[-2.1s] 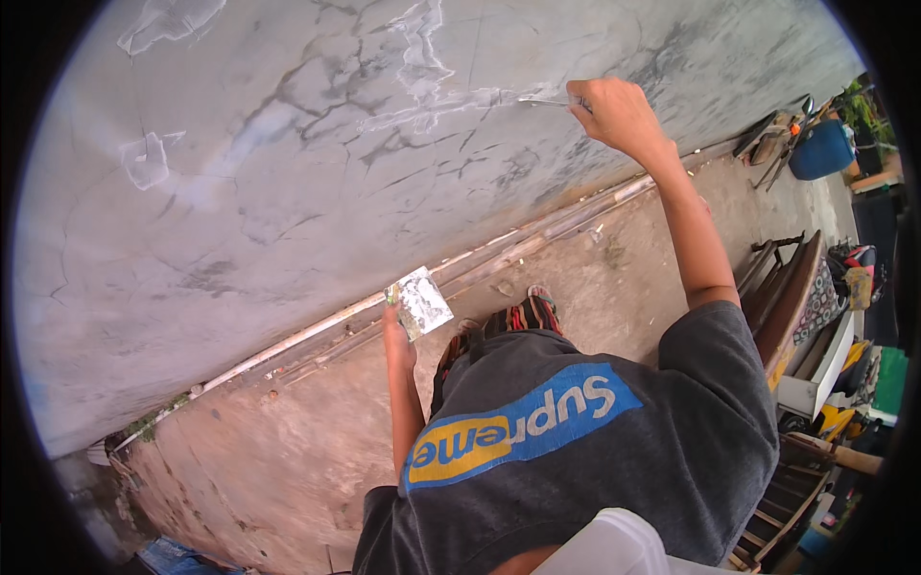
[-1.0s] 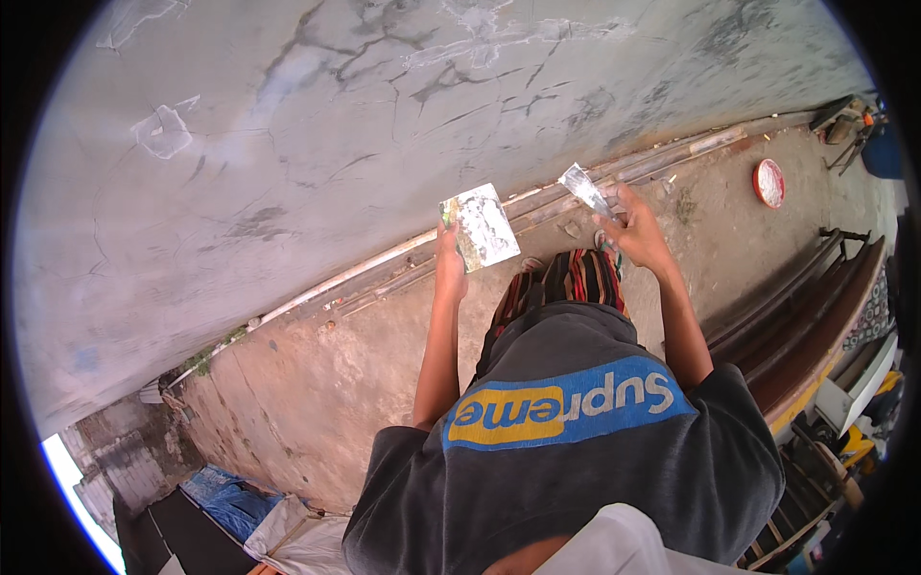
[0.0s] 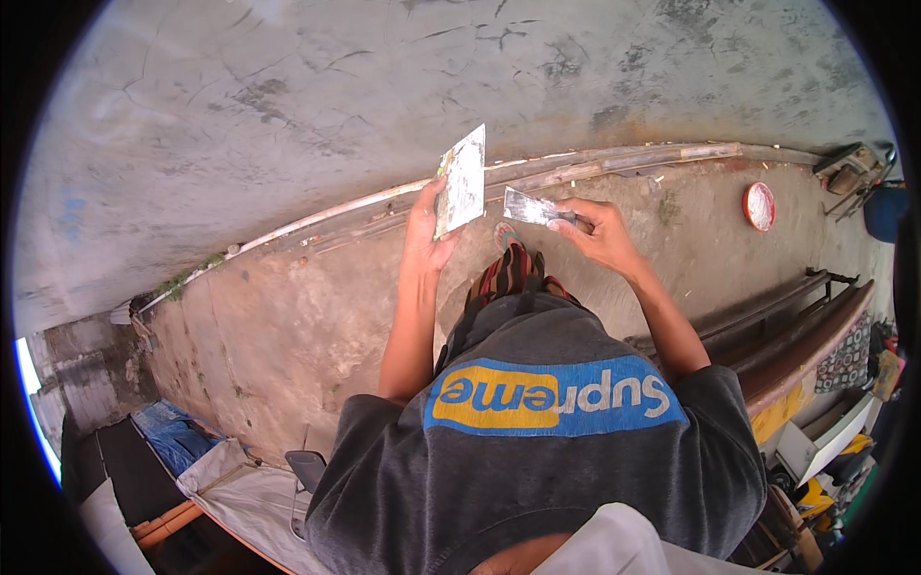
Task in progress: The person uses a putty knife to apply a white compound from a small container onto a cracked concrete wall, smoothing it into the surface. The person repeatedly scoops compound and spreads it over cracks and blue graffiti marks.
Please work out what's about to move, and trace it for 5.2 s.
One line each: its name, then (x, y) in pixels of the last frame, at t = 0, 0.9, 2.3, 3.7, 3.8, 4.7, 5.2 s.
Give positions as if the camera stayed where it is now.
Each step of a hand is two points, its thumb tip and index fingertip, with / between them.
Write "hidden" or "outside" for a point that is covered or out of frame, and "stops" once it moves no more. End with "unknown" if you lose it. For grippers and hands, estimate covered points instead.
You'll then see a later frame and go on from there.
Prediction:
putty knife with wooden handle: (554, 214) (520, 186) (394, 152) (438, 73) (437, 70) (463, 71) (394, 94)
wide rectangular scraper plate smeared with white putty: (462, 183) (395, 159) (372, 160) (204, 127) (205, 125) (220, 123) (216, 124)
left hand: (441, 178)/(457, 174) (366, 156)/(373, 141) (353, 146)/(363, 142) (183, 112)/(189, 113) (184, 111)/(190, 111) (195, 111)/(197, 109) (192, 109)/(195, 114)
right hand: (556, 226)/(553, 209) (529, 198)/(526, 171) (420, 168)/(401, 147) (424, 82)/(443, 68) (423, 80)/(443, 66) (451, 79)/(466, 65) (395, 102)/(405, 87)

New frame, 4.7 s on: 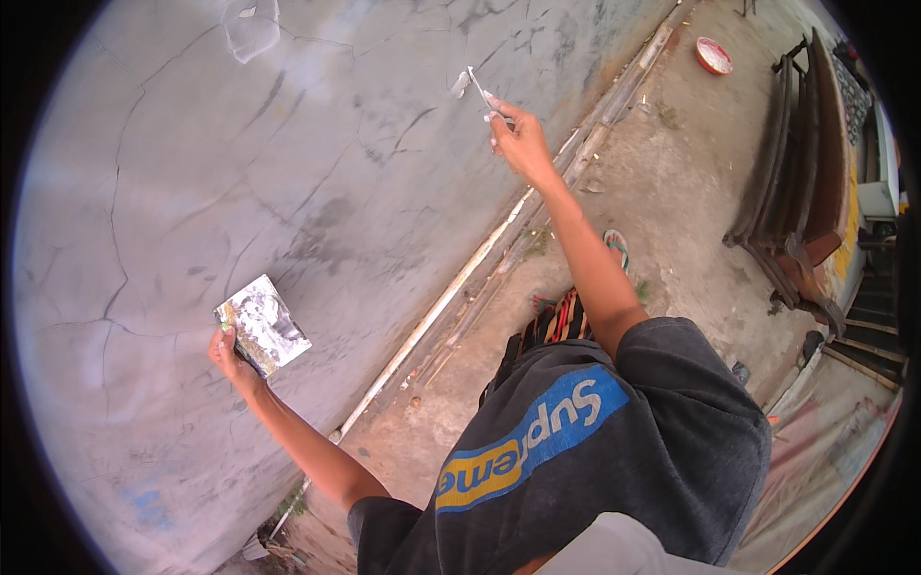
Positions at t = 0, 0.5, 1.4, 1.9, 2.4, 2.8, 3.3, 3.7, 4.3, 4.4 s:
putty knife with wooden handle: (492, 108) (444, 173) (498, 146) (525, 112) (512, 105) (438, 288) (468, 284) (496, 256) (499, 302) (517, 300)
wide rectangular scraper plate smeared with white putty: (263, 326) (261, 329) (263, 324) (267, 322) (271, 319) (354, 318) (410, 297) (418, 292) (428, 300) (414, 288)
left hand: (225, 331)/(224, 328) (221, 330)/(228, 334) (224, 328)/(232, 336) (229, 328)/(237, 326) (232, 328)/(240, 323) (313, 316)/(311, 308) (377, 296)/(391, 281) (391, 294)/(404, 284) (411, 292)/(420, 288) (402, 289)/(412, 285)
right hand: (490, 121)/(486, 102) (455, 178)/(447, 160) (502, 147)/(493, 130) (523, 125)/(518, 118) (509, 112)/(503, 107) (448, 285)/(415, 266) (476, 287)/(449, 263) (506, 265)/(476, 236) (527, 306)/(480, 310) (542, 304)/(497, 310)

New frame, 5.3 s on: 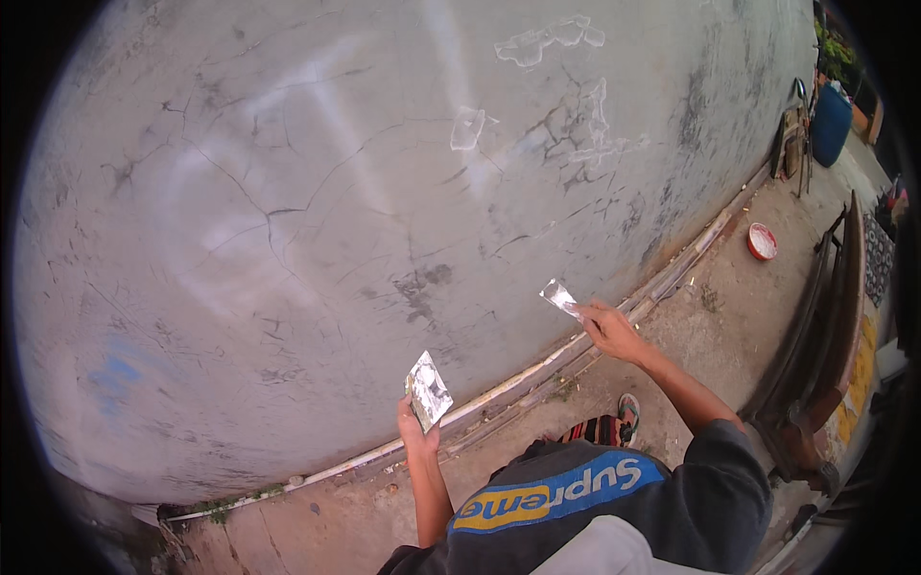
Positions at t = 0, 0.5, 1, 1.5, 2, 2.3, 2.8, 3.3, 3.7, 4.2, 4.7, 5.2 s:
putty knife with wooden handle: (576, 310) (572, 255) (565, 233) (577, 237) (597, 229) (562, 350) (579, 373) (566, 373) (607, 348) (594, 369) (579, 385) (558, 387)
wide rectangular scraper plate smeared with white putty: (427, 391) (439, 406) (448, 412) (442, 413) (441, 413) (491, 359) (482, 359) (491, 353) (514, 386) (519, 395) stops
left hand: (407, 394)/(417, 384) (421, 413)/(425, 404) (430, 419)/(434, 410) (425, 419)/(429, 408) (423, 413)/(430, 400) (469, 357)/(482, 351) (469, 349)/(476, 354) (475, 345)/(484, 347) (502, 357)/(495, 351) (517, 367)/(514, 363) (516, 375)/(515, 377) (516, 379)/(518, 381)
right hand: (586, 322)/(571, 306) (583, 264)/(571, 251) (575, 236)/(563, 232) (588, 236)/(578, 230) (605, 234)/(595, 231) (568, 340)/(555, 343) (582, 362)/(570, 359) (581, 383)/(565, 366) (621, 344)/(608, 339) (597, 365)/(587, 366) (585, 381)/(572, 378) (579, 388)/(580, 383)

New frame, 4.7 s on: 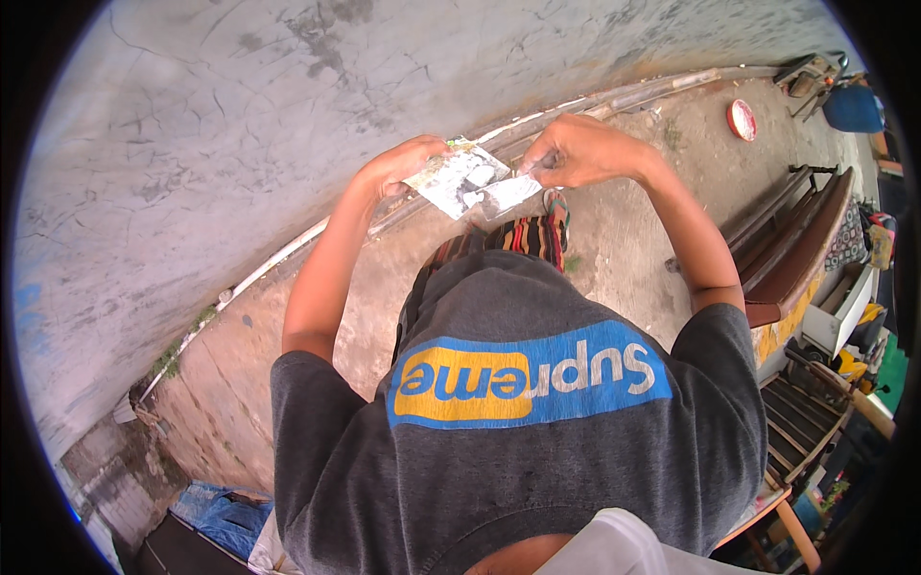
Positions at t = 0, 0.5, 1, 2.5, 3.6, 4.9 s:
putty knife with wooden handle: (534, 180) (506, 177) (533, 144) (500, 38) (553, 27) (547, 234)
wide rectangular scraper plate smeared with white putty: (456, 177) (460, 178) (428, 174) (384, 228) (389, 223) (389, 271)
left hand: (451, 151)/(449, 154) (450, 157)/(452, 160) (416, 157)/(425, 159) (364, 216)/(374, 215) (369, 209)/(379, 209) (378, 282)/(388, 276)
right hand: (544, 177)/(526, 168) (535, 184)/(536, 177) (548, 142)/(528, 128) (496, 46)/(503, 32) (550, 36)/(549, 22) (552, 231)/(542, 230)

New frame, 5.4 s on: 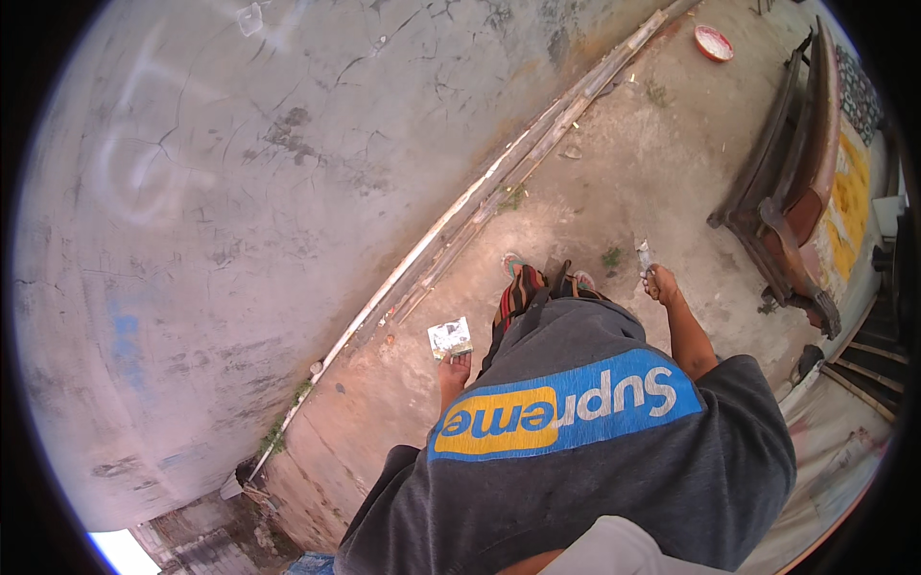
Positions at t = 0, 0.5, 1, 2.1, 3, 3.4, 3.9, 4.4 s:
putty knife with wooden handle: (646, 267) (644, 262) (630, 265) (546, 232) (153, 258) (155, 242) (146, 256) (187, 256)
wide rectangular scraper plate smeared with white putty: (449, 339) (455, 353) (465, 347) (457, 366) (411, 373) (398, 351) (362, 342) (331, 330)
left hand: (441, 352)/(450, 346) (452, 368)/(458, 360) (468, 361)/(472, 353) (459, 378)/(459, 367) (414, 384)/(415, 375) (401, 365)/(404, 356) (363, 355)/(366, 347) (329, 343)/(332, 335)
right hand: (649, 264)/(642, 271) (646, 255)/(641, 261) (635, 261)/(630, 264) (544, 229)/(540, 234) (166, 246)/(151, 265) (171, 230)/(153, 251) (161, 253)/(144, 257) (193, 262)/(182, 250)

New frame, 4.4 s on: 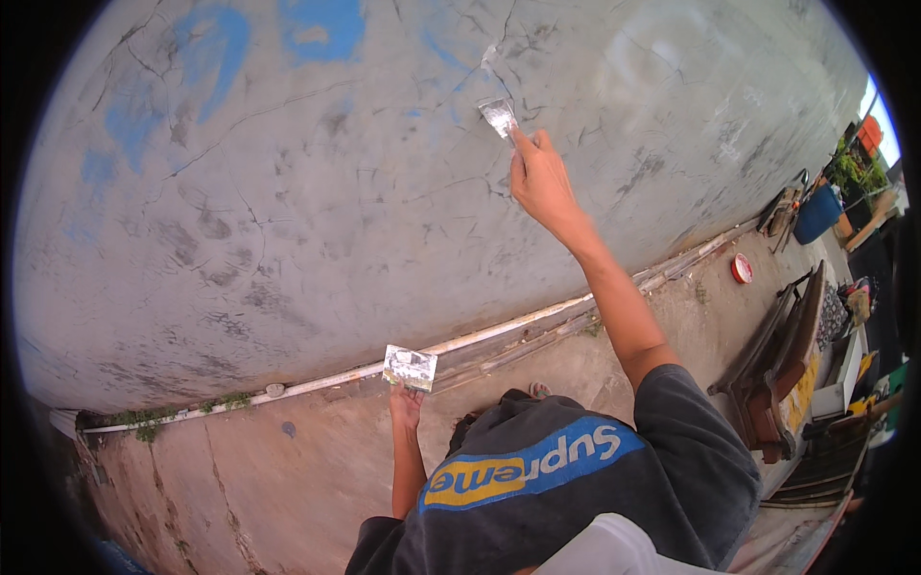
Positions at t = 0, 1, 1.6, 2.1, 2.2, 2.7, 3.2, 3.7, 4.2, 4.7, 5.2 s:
putty knife with wooden handle: (511, 135) (530, 56) (536, 55) (547, 56) (524, 55) (514, 72) (504, 105) (528, 141) (535, 37) (553, 51) (534, 31)
wide rectangular scraper plate smeared with white putty: (409, 368) (419, 366) (432, 368) (427, 367) (427, 363) (427, 364) (428, 371) (427, 373) (423, 368) (431, 374) (435, 368)
left hand: (400, 382)/(401, 374) (407, 376)/(408, 369) (424, 380)/(422, 373) (419, 377)/(418, 370) (416, 373)/(417, 368) (415, 374)/(415, 369) (416, 382)/(415, 375) (416, 384)/(414, 375) (411, 382)/(410, 375) (423, 386)/(422, 380) (423, 380)/(421, 373)
right hand: (518, 150)/(514, 122) (560, 71)/(525, 56) (565, 75)/(533, 58) (576, 75)/(543, 56) (557, 74)/(523, 57) (536, 93)/(513, 71) (525, 134)/(503, 105) (541, 162)/(525, 135) (568, 50)/(529, 38) (582, 69)/(550, 51) (573, 52)/(534, 30)

